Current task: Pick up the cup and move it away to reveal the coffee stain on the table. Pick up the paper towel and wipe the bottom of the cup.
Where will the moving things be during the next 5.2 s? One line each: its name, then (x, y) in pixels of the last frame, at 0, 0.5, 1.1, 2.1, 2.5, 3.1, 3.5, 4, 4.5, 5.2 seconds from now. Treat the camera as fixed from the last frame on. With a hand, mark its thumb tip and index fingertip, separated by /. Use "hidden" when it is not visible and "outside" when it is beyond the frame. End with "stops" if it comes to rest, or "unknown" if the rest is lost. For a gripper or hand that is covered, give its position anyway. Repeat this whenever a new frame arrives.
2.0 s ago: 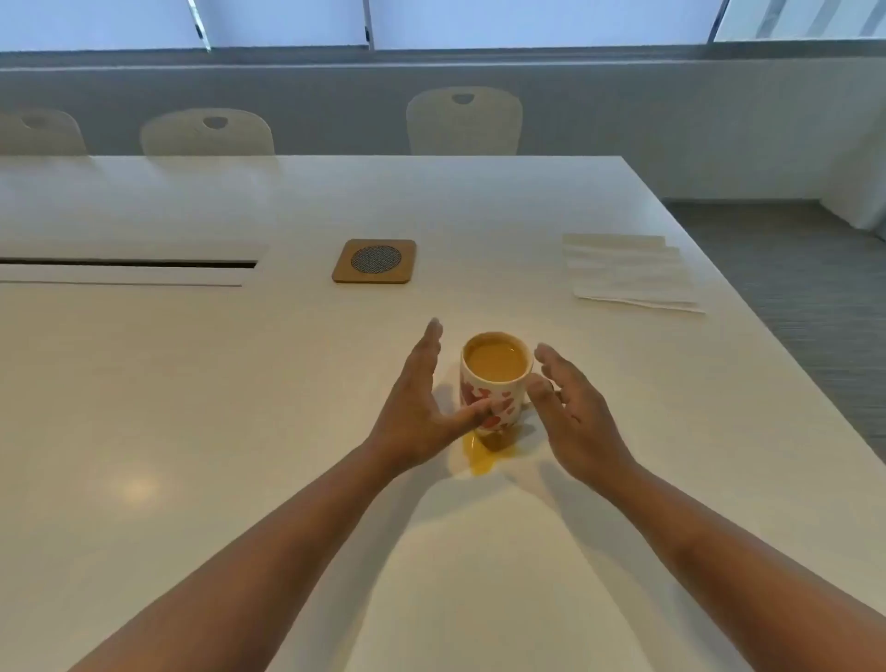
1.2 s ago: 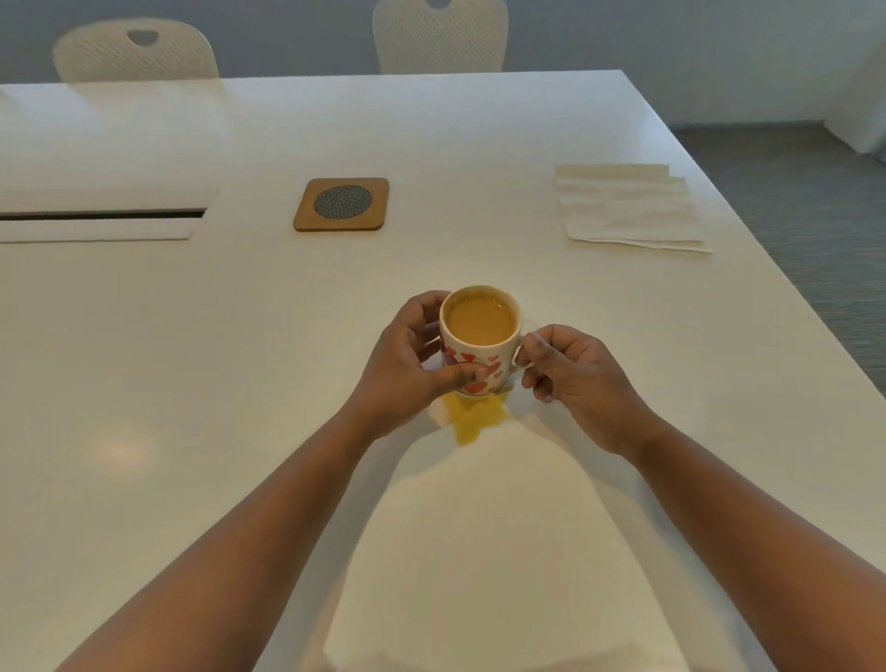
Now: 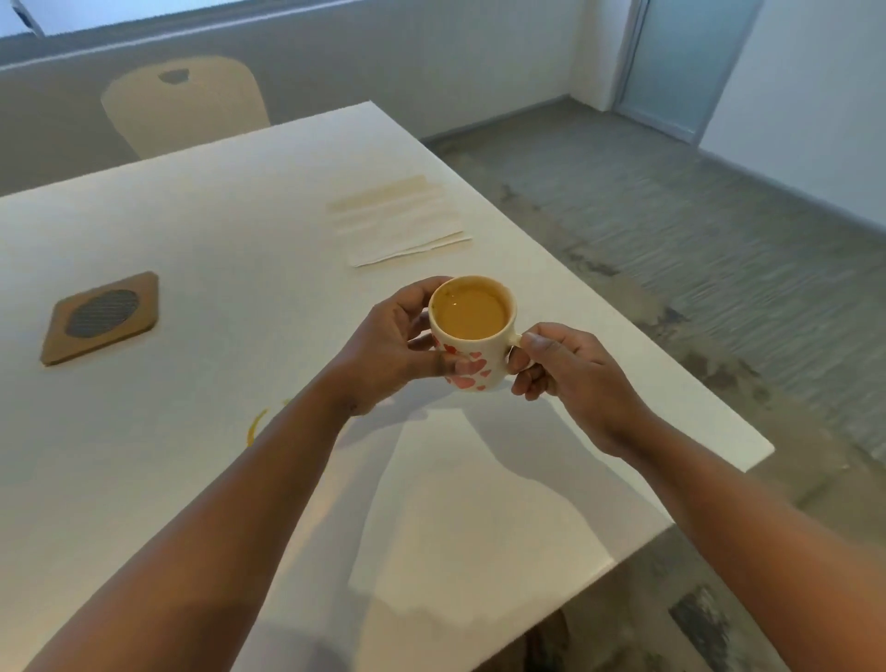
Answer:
white mug with red hearts: (473, 333) (552, 324) stops
white paper towel: (397, 220) (397, 220) (397, 220) (398, 217) (393, 212) (399, 150) (335, 169) (304, 354) (310, 381) (315, 390)
left hand: (470, 364)/(463, 291) (536, 351)/(551, 287) (532, 354)/(549, 288) (420, 241)/(415, 235) (412, 236)/(415, 241) (359, 130)/(367, 141) (245, 125)/(271, 124) (209, 306)/(223, 318) (238, 350)/(235, 364) (255, 368)/(229, 377)
right hand: (530, 336)/(512, 367) (592, 338)/(580, 361) (603, 324)/(590, 355) (462, 233)/(453, 228) (467, 239)/(460, 234) (403, 190)/(418, 154) (301, 136)/(335, 123) (228, 316)/(212, 287) (270, 350)/(243, 312) (288, 366)/(260, 319)

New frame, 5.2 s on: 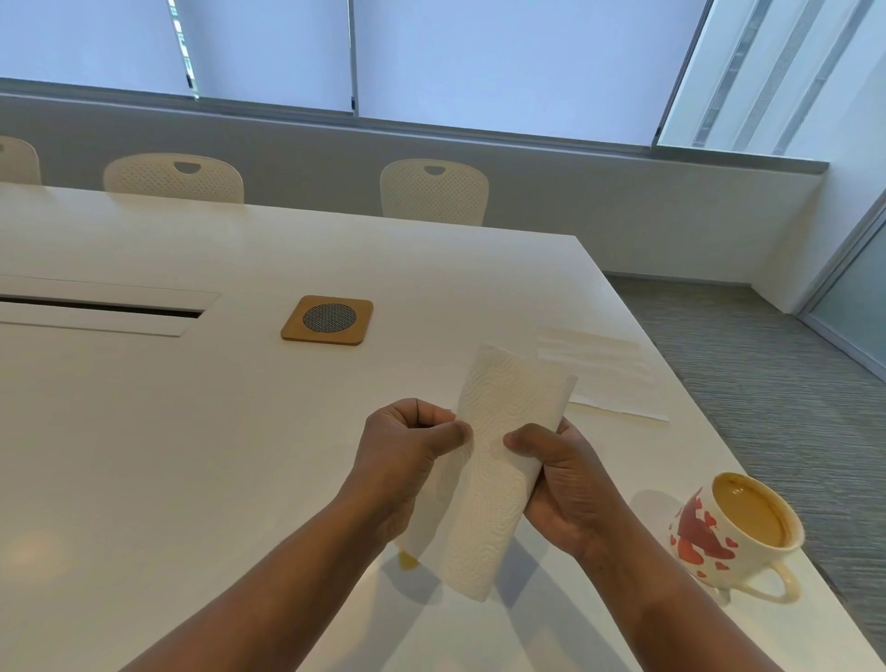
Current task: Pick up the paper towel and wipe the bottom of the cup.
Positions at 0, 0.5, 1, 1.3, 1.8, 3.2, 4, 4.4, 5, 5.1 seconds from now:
white mug with red hearts: (734, 531) (734, 531) (734, 531) (734, 531) (734, 531) (734, 531) (734, 531) (735, 528) (750, 525) (765, 517)
white paper towel: (489, 471) (487, 473) (492, 475) (524, 535) (519, 513) (646, 531) outside (874, 656) (838, 641) (824, 630)
left hand: (467, 432)/(457, 433) (471, 428)/(452, 417) (459, 440)/(417, 381) (498, 448)/(515, 413) (494, 438)/(495, 443) (641, 485)/(653, 499) (783, 596)/(718, 440) (774, 589)/(747, 491) (808, 577)/(768, 478) (818, 570)/(779, 469)
right hand: (501, 447)/(492, 397) (500, 441)/(495, 399) (520, 419)/(512, 435) (507, 436)/(510, 461) (512, 447)/(527, 484) (633, 551)/(632, 500) outside outside (867, 644)/(866, 609) (864, 635)/(851, 596)

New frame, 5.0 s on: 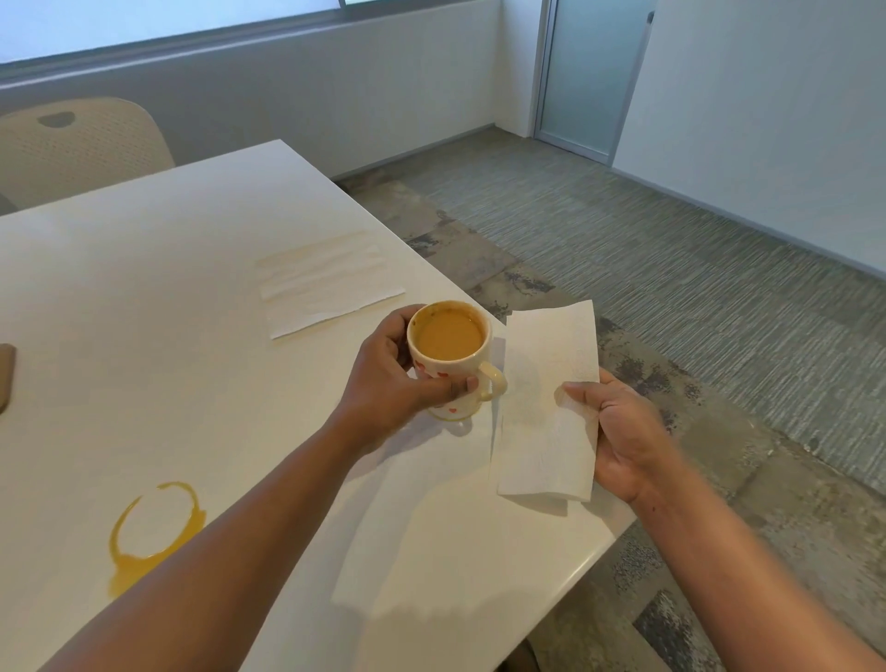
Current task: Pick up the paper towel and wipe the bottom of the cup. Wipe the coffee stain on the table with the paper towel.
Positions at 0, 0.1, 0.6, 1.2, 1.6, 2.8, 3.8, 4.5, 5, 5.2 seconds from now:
white mug with red hearts: (450, 359) (452, 347) (464, 336) (449, 345) (458, 355) (445, 354) (425, 360) (369, 369) (364, 372) (365, 375)
white paper towel: (547, 402) (537, 401) (457, 431) (442, 432) (449, 444) (432, 442) (477, 418) (521, 381) (509, 399) (509, 378)
left hand: (484, 382)/(443, 311) (482, 374)/(443, 298) (490, 366)/(451, 281) (474, 378)/(438, 288) (475, 390)/(448, 298) (467, 389)/(429, 299) (436, 397)/(419, 299) (383, 409)/(362, 319) (379, 410)/(359, 320) (381, 414)/(357, 325)
right hand: (562, 391)/(555, 366) (558, 387)/(545, 362) (490, 365)/(448, 357) (494, 365)/(447, 357) (492, 351)/(430, 360) (498, 364)/(427, 368) (512, 355)/(444, 362) (538, 355)/(525, 327) (534, 367)/(518, 348) (537, 367)/(535, 317)

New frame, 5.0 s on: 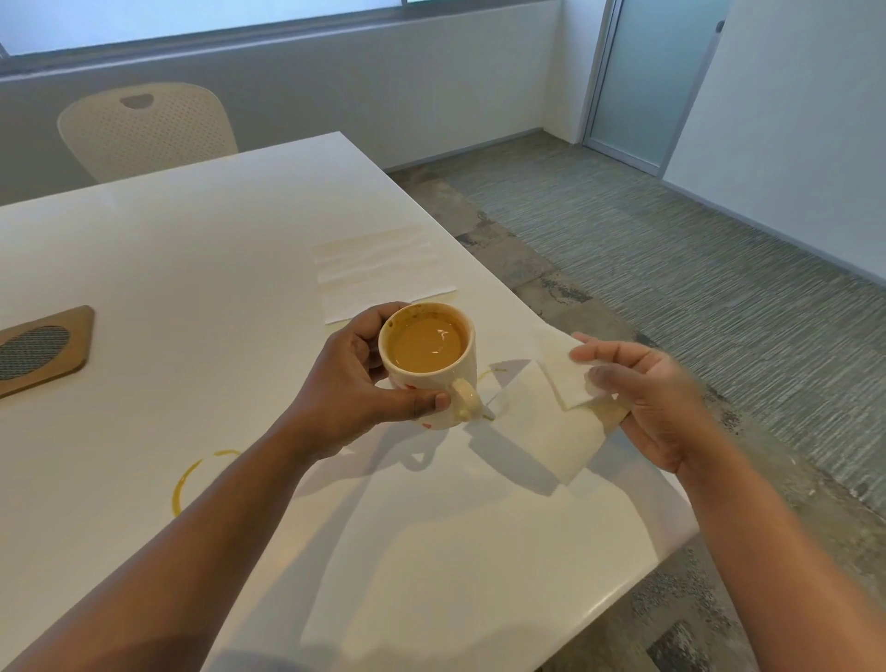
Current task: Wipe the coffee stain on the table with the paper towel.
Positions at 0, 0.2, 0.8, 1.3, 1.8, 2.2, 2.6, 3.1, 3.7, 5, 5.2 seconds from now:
white mug with red hearts: (429, 364) (429, 367) (417, 368) (411, 371) (414, 373) (414, 375) (419, 377) (414, 372) (405, 369) (467, 361) (489, 356)
white paper towel: (561, 406) (565, 384) (524, 330) (492, 357) (529, 378) (521, 399) (495, 400) (473, 434) (525, 364) (596, 415) (607, 407)
left hand: (446, 403)/(426, 314) (447, 406)/(425, 318) (433, 405)/(412, 317) (424, 410)/(406, 322) (429, 412)/(410, 325) (429, 413)/(409, 325) (432, 417)/(414, 326) (429, 408)/(411, 319) (420, 405)/(401, 321) (483, 399)/(461, 317) (510, 390)/(486, 312)
right hand: (590, 376)/(575, 355) (595, 377)/(598, 327) (563, 341)/(544, 316) (495, 373)/(486, 379) (515, 419)/(471, 408) (489, 417)/(532, 369) (479, 413)/(497, 370) (503, 446)/(468, 433) (551, 377)/(527, 361) (603, 403)/(623, 393) (616, 398)/(640, 395)

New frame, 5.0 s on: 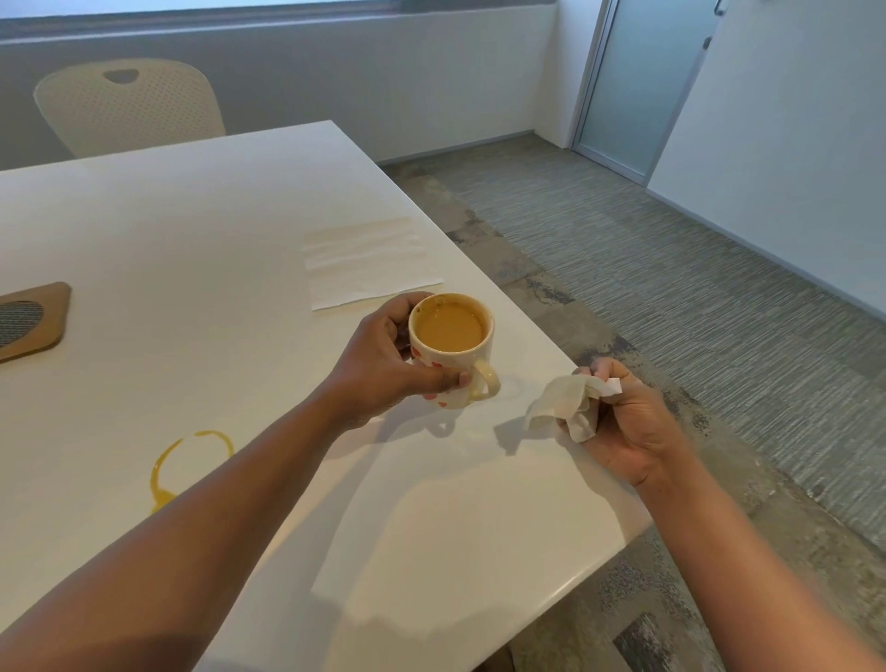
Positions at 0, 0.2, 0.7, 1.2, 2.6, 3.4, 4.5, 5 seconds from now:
white mug with red hearts: (451, 349) (473, 345) (489, 350) stops
white paper towel: (573, 405) (584, 397) (585, 404) (500, 429) (159, 438) (209, 454) (205, 473) (234, 451)
left hand: (466, 385)/(448, 306) (493, 378)/(472, 302) (511, 378)/(488, 310) (477, 379)/(433, 295) (63, 468)/(88, 454) (60, 472)/(88, 462) stops
right hand: (580, 393)/(599, 384) (592, 390)/(615, 386) (604, 400)/(614, 392) (511, 414)/(527, 410) (202, 419)/(168, 437) (234, 456)/(217, 459) (226, 472)/(213, 468) (271, 439)/(204, 455)

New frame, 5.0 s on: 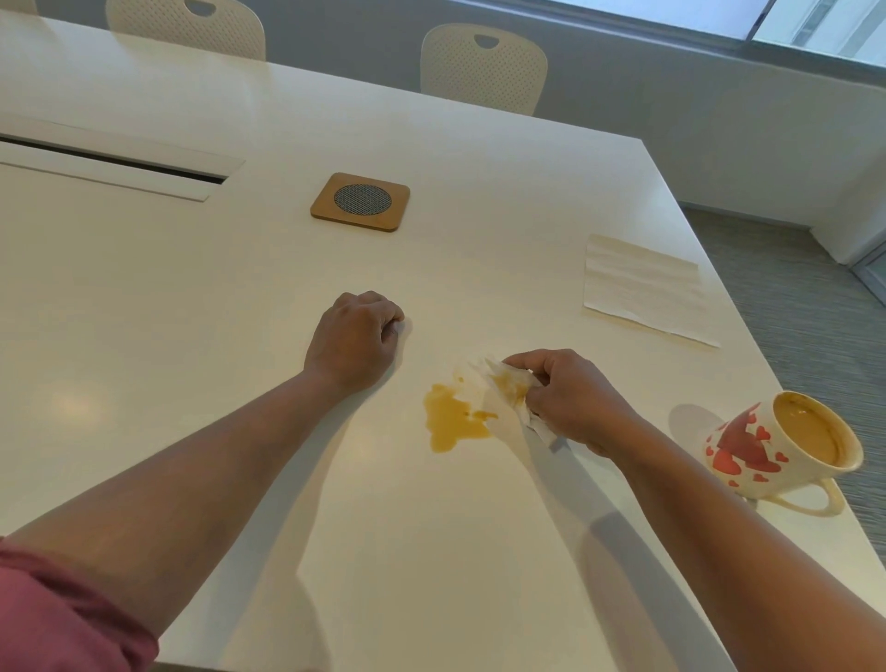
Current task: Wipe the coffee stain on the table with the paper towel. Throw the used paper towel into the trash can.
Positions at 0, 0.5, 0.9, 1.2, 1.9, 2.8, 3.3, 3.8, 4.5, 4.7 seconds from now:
white paper towel: (514, 389) (511, 382) (479, 339) (436, 365) (492, 416) (473, 398) (472, 436) (449, 407) (717, 450) (848, 508)
left hand: (387, 325)/(396, 332) (387, 326)/(397, 331) (388, 325)/(396, 330) (388, 324)/(397, 326) (388, 325)/(397, 330) (388, 325)/(397, 328) (388, 325)/(396, 328) (382, 314)/(389, 302) (702, 473)/(703, 450) (822, 518)/(825, 496)
right hand: (541, 398)/(495, 379) (522, 404)/(508, 384) (497, 341)/(477, 342) (462, 356)/(423, 365) (505, 415)/(486, 418) (501, 402)/(477, 420) (487, 436)/(454, 441) (447, 421)/(438, 397) (716, 469)/(725, 435) (847, 525)/(872, 508)

